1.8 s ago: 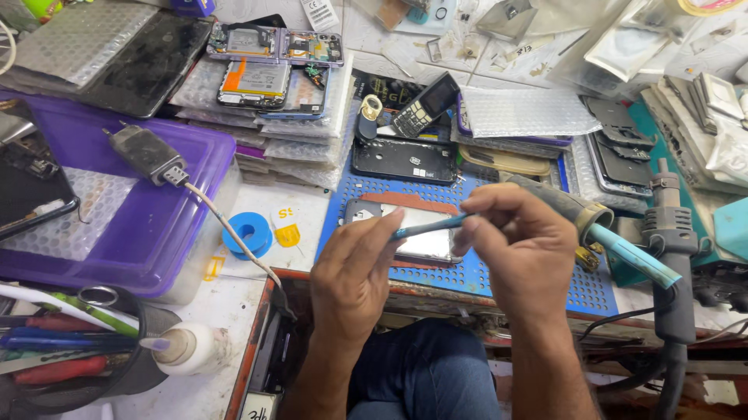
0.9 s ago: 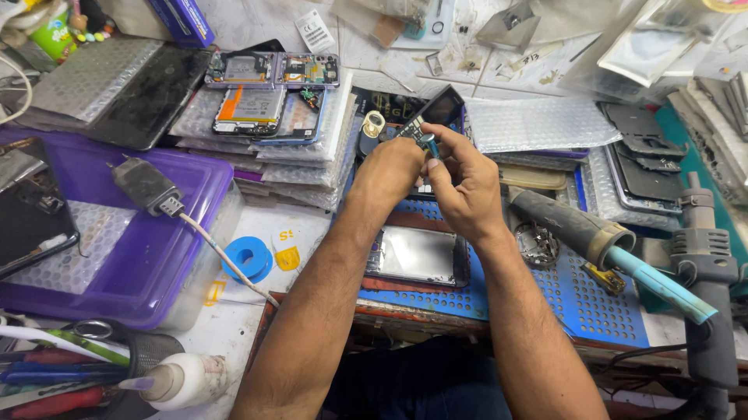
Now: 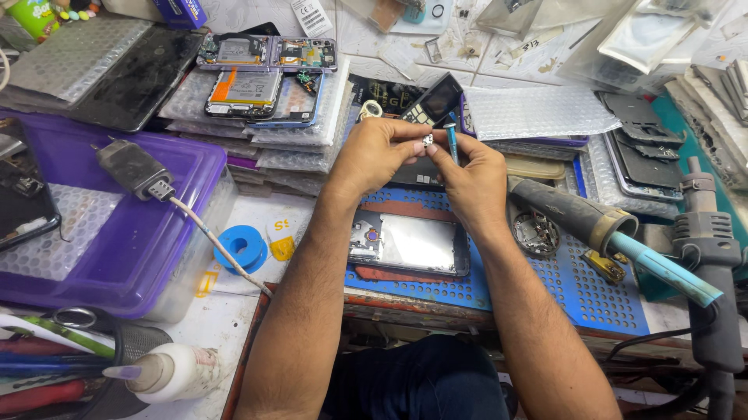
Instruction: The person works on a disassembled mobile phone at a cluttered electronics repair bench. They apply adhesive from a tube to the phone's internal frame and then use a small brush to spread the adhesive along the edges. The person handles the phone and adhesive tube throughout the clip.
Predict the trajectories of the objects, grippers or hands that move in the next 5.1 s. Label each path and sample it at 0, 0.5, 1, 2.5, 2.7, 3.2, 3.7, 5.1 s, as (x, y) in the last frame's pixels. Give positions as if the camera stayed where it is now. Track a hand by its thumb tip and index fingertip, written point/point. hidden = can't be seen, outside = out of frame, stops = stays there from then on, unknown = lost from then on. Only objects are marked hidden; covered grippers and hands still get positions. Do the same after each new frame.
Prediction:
blue precision screwdriver: (452, 145) (457, 148) (462, 148) outside outside outside outside (435, 123)
left hand: (426, 143)/(431, 128) (424, 152)/(416, 141) (425, 140)/(425, 145) (433, 132)/(430, 128) (435, 133)/(430, 126) (434, 130)/(429, 123) (435, 129)/(428, 123) (406, 157)/(402, 154)
right hand: (428, 145)/(430, 134) (428, 159)/(425, 144) (425, 154)/(430, 148) (671, 403)/(670, 374) outside outside outside (421, 127)/(426, 106)

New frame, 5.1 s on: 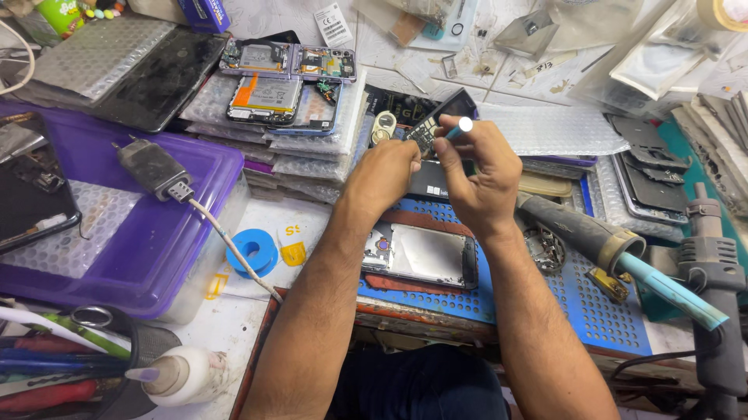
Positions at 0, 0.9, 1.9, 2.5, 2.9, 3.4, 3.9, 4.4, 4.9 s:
blue precision screwdriver: (453, 133) (456, 165) (452, 160) (451, 159) (454, 159) (462, 156) stops
left hand: (418, 165)/(415, 161) (423, 161)/(424, 148) (428, 172)/(423, 166) (417, 156)/(412, 154) (424, 163)/(417, 155) (429, 163)/(420, 155) (433, 174)/(426, 164) (427, 170)/(422, 147) (427, 164)/(426, 140)
right hand: (439, 137)/(445, 115) (440, 173)/(444, 156) (427, 171)/(444, 161) (432, 170)/(444, 156) (440, 168)/(448, 149) (434, 167)/(438, 155) (442, 168)/(441, 163) (438, 168)/(436, 160) (435, 170)/(438, 162)

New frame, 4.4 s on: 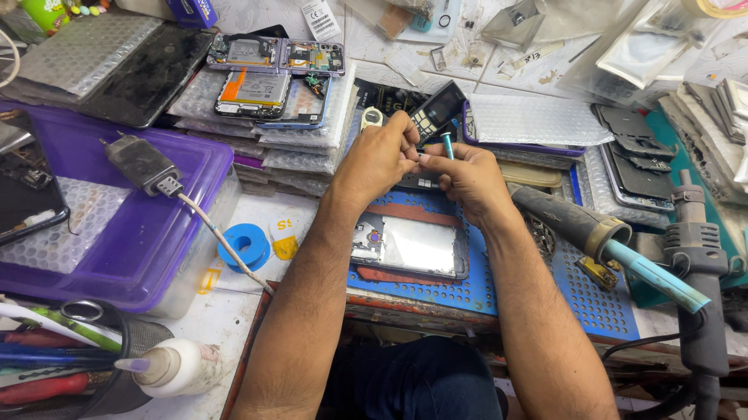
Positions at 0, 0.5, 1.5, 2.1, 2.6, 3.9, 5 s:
left hand: (417, 163)/(412, 140) (416, 157)/(415, 132) (422, 170)/(415, 160) (416, 154)/(410, 147) (427, 146)/(420, 141) outside (339, 219)/(328, 213)

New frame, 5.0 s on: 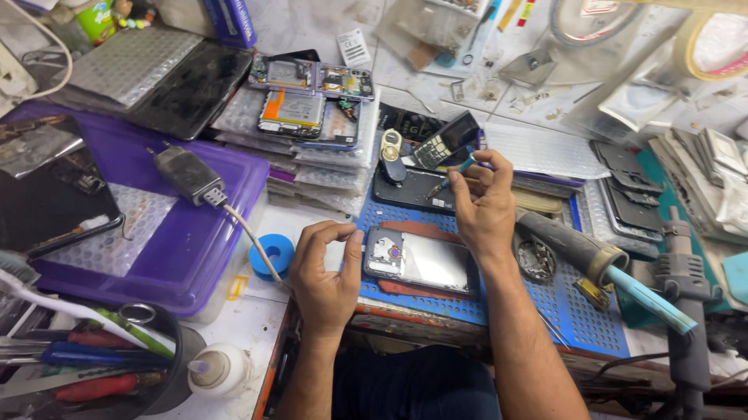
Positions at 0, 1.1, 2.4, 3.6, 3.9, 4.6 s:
blue precision screwdriver: (453, 175) (429, 211) (407, 227) (415, 244) (420, 243) (409, 239)
left hand: (358, 234)/(348, 227) (388, 247)/(373, 240) (390, 253)/(382, 242) (352, 253)/(365, 221) stops
right hand: (452, 173)/(479, 152) (441, 210)/(470, 181) (413, 234)/(435, 206) (412, 251)/(432, 220) (412, 248)/(435, 216) (403, 253)/(423, 218)

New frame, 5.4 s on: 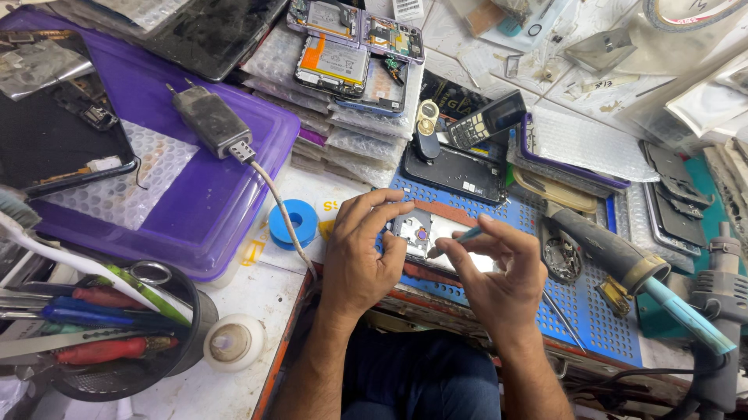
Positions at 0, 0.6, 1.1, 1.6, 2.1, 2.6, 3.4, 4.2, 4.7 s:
blue precision screwdriver: (460, 238) (454, 234) (500, 165) (492, 158) (462, 192) (463, 207) (458, 214) (463, 216) (467, 206)
left hand: (388, 232)/(406, 203) (388, 231)/(406, 202) (388, 231)/(404, 203) (396, 227)/(404, 202) (420, 235)/(413, 214) (422, 236)/(407, 229) (422, 238)/(407, 230) (434, 265)/(421, 224) (420, 262)/(426, 237)
right hand: (445, 248)/(481, 213) (447, 250)/(483, 214) (505, 166)/(545, 148) (495, 158)/(530, 139) (472, 192)/(506, 159) (469, 212)/(512, 183) (456, 222)/(501, 198) (462, 223)/(495, 195) (473, 195)/(501, 170)

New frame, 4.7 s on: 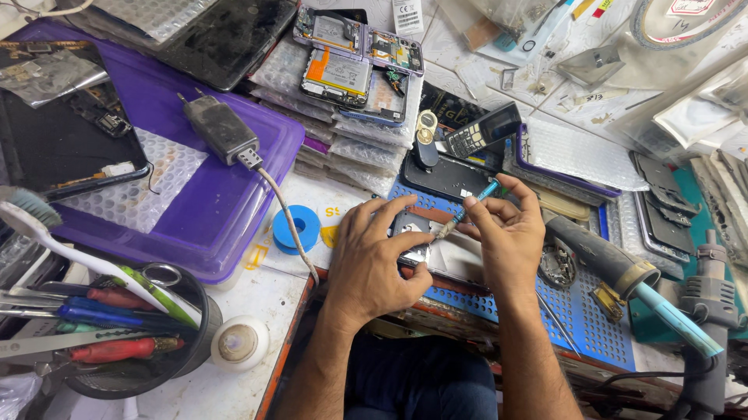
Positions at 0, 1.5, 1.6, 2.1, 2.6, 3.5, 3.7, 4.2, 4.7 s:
blue precision screwdriver: (465, 211) (460, 214) (460, 213) (463, 215) (461, 217) (454, 218) stops
left hand: (420, 267)/(426, 242) (420, 266)/(424, 245) (420, 266)/(424, 245) (421, 265)/(425, 245) (420, 263)/(425, 244) (419, 264)/(421, 246) (420, 264)/(422, 245) (405, 252)/(397, 188) (399, 245)/(394, 188)
right hand: (472, 200)/(498, 176) (460, 212)/(493, 183) (460, 212)/(493, 183) (462, 213)/(496, 184) (458, 214)/(495, 187) (447, 224)/(480, 196) (448, 226)/(480, 197) (444, 227)/(484, 202) (445, 228)/(480, 198)

